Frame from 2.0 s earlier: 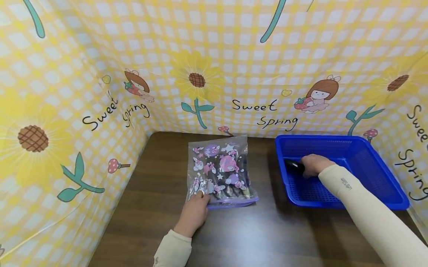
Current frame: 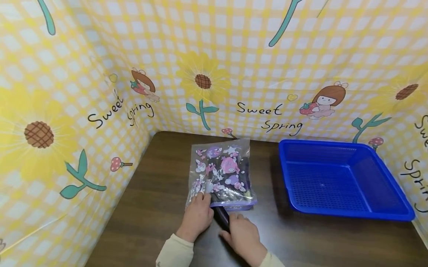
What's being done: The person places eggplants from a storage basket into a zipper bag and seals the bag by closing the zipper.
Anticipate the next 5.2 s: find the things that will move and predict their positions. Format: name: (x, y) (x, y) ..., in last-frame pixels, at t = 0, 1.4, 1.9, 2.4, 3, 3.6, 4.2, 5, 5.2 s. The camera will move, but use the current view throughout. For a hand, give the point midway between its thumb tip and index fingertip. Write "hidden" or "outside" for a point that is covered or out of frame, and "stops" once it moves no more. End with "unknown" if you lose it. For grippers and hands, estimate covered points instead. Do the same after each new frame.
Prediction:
dark purple eggplant: (220, 213) (215, 201) hidden hidden hidden hidden hidden hidden hidden
left hand: (201, 203) (201, 204) (201, 204) (202, 203) (203, 207) (196, 209) (183, 205) (188, 212) (189, 212)
right hand: (219, 224) (212, 219) (211, 219) (208, 214) (232, 213) (232, 214) (197, 225) (190, 215) (192, 215)

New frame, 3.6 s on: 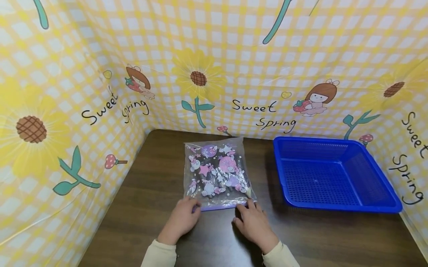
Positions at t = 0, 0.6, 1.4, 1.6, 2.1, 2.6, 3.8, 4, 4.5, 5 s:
left hand: (191, 206) (178, 202) (184, 208) (184, 209) (179, 210) (190, 212) (194, 211) (194, 212) (195, 212) (192, 211)
right hand: (228, 210) (193, 221) (185, 211) (188, 211) (196, 209) (191, 213) (196, 211) (196, 212) (199, 212) (210, 208)

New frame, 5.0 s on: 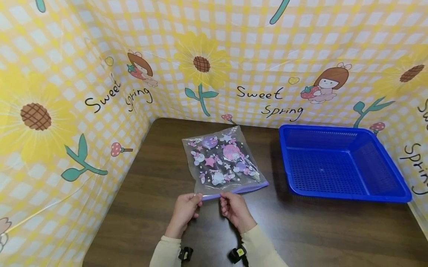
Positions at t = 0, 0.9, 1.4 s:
left hand: (196, 199) (190, 196) (181, 194)
right hand: (214, 196) (234, 190) (247, 188)

